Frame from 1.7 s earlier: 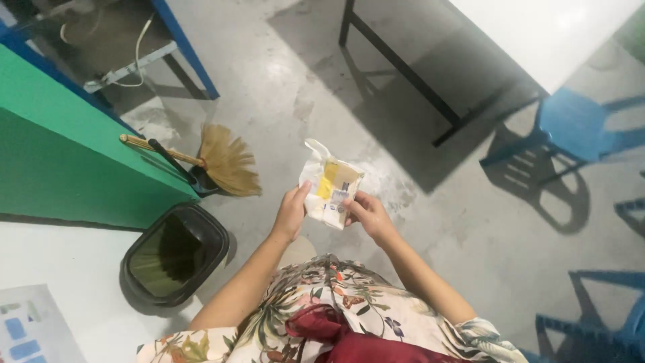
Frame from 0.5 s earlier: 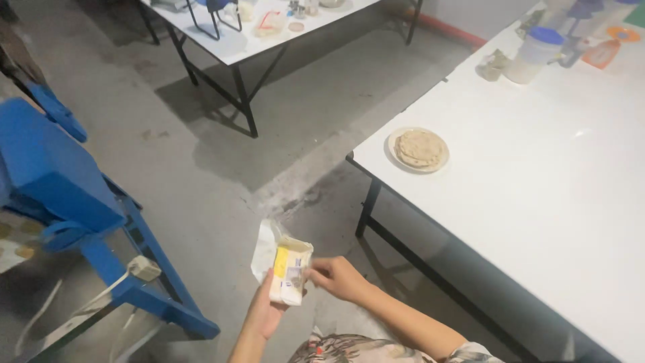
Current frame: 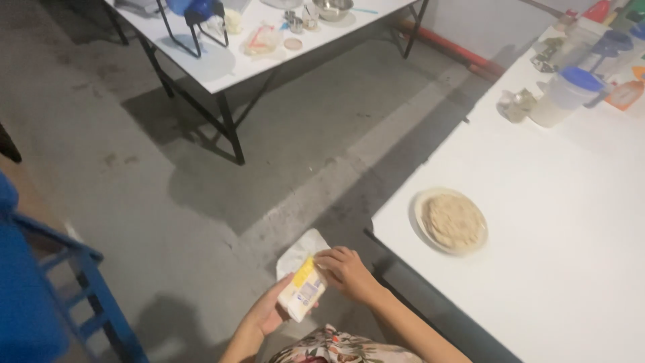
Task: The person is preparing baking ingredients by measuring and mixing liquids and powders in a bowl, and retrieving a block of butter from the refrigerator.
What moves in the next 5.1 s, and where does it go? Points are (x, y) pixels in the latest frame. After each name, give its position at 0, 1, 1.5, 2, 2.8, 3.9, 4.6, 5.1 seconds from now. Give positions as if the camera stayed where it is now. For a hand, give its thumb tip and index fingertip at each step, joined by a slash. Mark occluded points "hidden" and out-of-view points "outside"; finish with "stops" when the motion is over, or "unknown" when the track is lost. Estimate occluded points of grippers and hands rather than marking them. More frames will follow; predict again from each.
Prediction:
butter block in paper wrapper: (304, 282) (270, 81) (192, 65) (184, 62) (324, 49) (400, 6) outside outside
left hand: (287, 274)/(307, 277) (254, 83)/(266, 89) (171, 64)/(184, 72) (161, 54)/(178, 60) (310, 31)/(318, 42) outside/(397, 7) outside outside
right hand: (325, 277)/(317, 265) (287, 66)/(288, 65) (231, 53)/(227, 48) (220, 44)/(215, 39) (339, 44)/(335, 49) (443, 11)/(438, 16) outside outside

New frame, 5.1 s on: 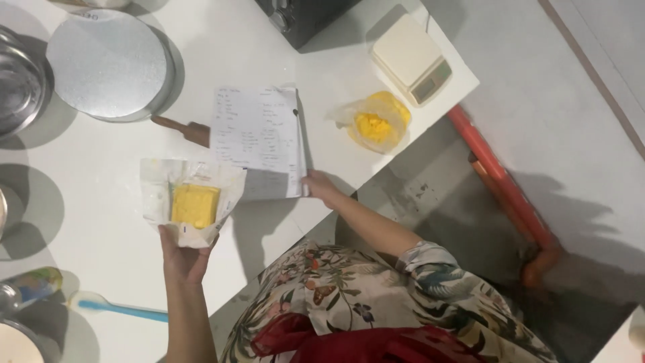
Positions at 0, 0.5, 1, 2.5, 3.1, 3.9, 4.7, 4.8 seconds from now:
butter block in paper wrapper: (195, 205) (301, 165) (345, 162) (340, 147) stops
handwritten paper sheets: (257, 141) (249, 141) (249, 141) (231, 83) (202, 74) stops
plastic bag of yellow margarine: (378, 122) (383, 122) (353, 75) (346, 64) stops
left hand: (159, 226)/(183, 205) (276, 185)/(282, 171) (326, 169)/(329, 172) (217, 133)/(210, 121) (211, 183)/(198, 179) (240, 238)/(195, 242) (239, 243)/(212, 242) (241, 242)/(215, 239)
right hand: (303, 179)/(299, 173) (417, 135)/(416, 105) (364, 109)/(372, 65) (351, 136)/(345, 129) (312, 165)/(301, 159) (265, 201)/(258, 196) (243, 201)/(239, 202) (239, 205)/(236, 205)

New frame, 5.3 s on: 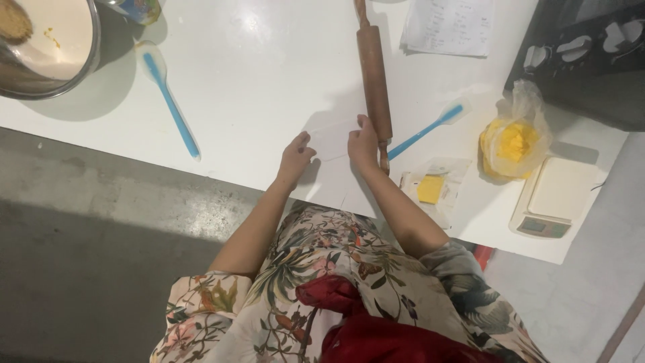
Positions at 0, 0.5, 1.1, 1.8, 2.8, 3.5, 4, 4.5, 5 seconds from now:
white plastic dough scraper: (332, 141) (335, 145) (379, 178) (447, 189) hidden hidden (452, 193) (447, 193) (444, 189)
left hand: (312, 151)/(305, 132) (310, 154)/(306, 133) (366, 159)/(368, 154) (425, 177)/(435, 165) (479, 189)/(459, 191) (483, 187)/(465, 190) (478, 179)/(485, 163) (419, 211)/(442, 167) (410, 191)/(436, 164)
right hand: (355, 130)/(359, 115) (357, 127)/(358, 120) (388, 180)/(394, 163) (449, 189)/(447, 191) (441, 186)/(445, 176) (446, 183)/(453, 173) (458, 181)/(455, 177) (451, 182)/(451, 186) (445, 180)/(446, 188)

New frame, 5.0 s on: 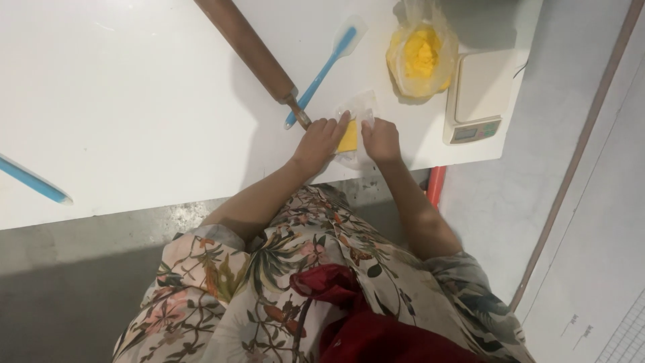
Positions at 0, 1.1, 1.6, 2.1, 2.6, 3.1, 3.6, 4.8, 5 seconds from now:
butter block in paper wrapper: (347, 136) (347, 137) (351, 131) (349, 134) (351, 133) (349, 130) (345, 124) (337, 125) (332, 125)
white plastic dough scraper: (366, 131) (364, 128) (370, 128) (369, 126) (370, 124) (368, 123) (394, 111) (389, 107) (407, 114)
left hand: (331, 146)/(345, 110) (331, 150)/(346, 113) (333, 150)/(345, 112) (331, 153)/(343, 117) (332, 151)/(343, 115) (333, 154)/(341, 118) (328, 150)/(332, 114) (339, 119)/(343, 101) (343, 129)/(345, 109)
right hand: (363, 121)/(368, 128) (365, 117)/(367, 120) (368, 122)/(370, 120) (367, 118)/(370, 118) (368, 115)/(372, 119) (366, 115)/(369, 119) (391, 96)/(390, 93) (377, 118)/(389, 87) (428, 149)/(433, 139)

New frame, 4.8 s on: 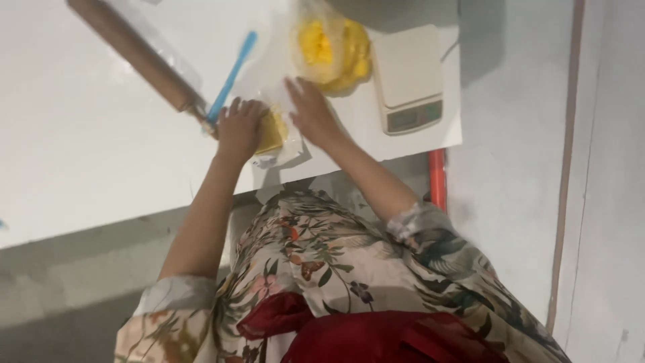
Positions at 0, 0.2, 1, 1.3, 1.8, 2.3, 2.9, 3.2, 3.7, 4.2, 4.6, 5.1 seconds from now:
white plastic dough scraper: (294, 99) (310, 102) (310, 102) hidden hidden hidden hidden hidden hidden hidden hidden hidden
left hand: (258, 122)/(259, 104) (248, 127)/(246, 106) (229, 150)/(221, 134) (216, 152)/(205, 137) (180, 182)/(163, 171) (91, 296)/(69, 291) outside outside outside outside outside outside
right hand: (294, 115)/(291, 79) (353, 138)/(356, 126) (408, 139)/(416, 134) (421, 139)/(431, 128) (402, 123)/(407, 114) (244, 146)/(223, 126) (23, 298)/outside outside outside outside outside outside

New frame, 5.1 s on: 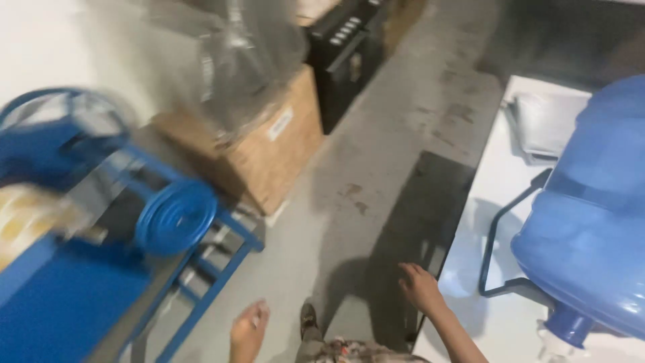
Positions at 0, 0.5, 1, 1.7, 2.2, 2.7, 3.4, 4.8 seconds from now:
flat metal baking tray: (552, 123) (552, 123) (552, 123) (552, 123) (552, 123) (552, 123) (555, 149) (564, 148)
left hand: (266, 306)/(263, 296) (328, 147)/(331, 137) (351, 97)/(350, 93) (454, 5)/(454, 6) outside/(511, 2) (590, 25)/(593, 31) (619, 126)/(631, 134) (618, 115)/(616, 125)
right hand: (401, 282)/(400, 264) (407, 237)/(417, 228) (429, 111)/(432, 98) (484, 70)/(496, 65) (549, 33)/(558, 30) (570, 69)/(578, 74) (491, 146)/(484, 152) (500, 140)/(494, 147)

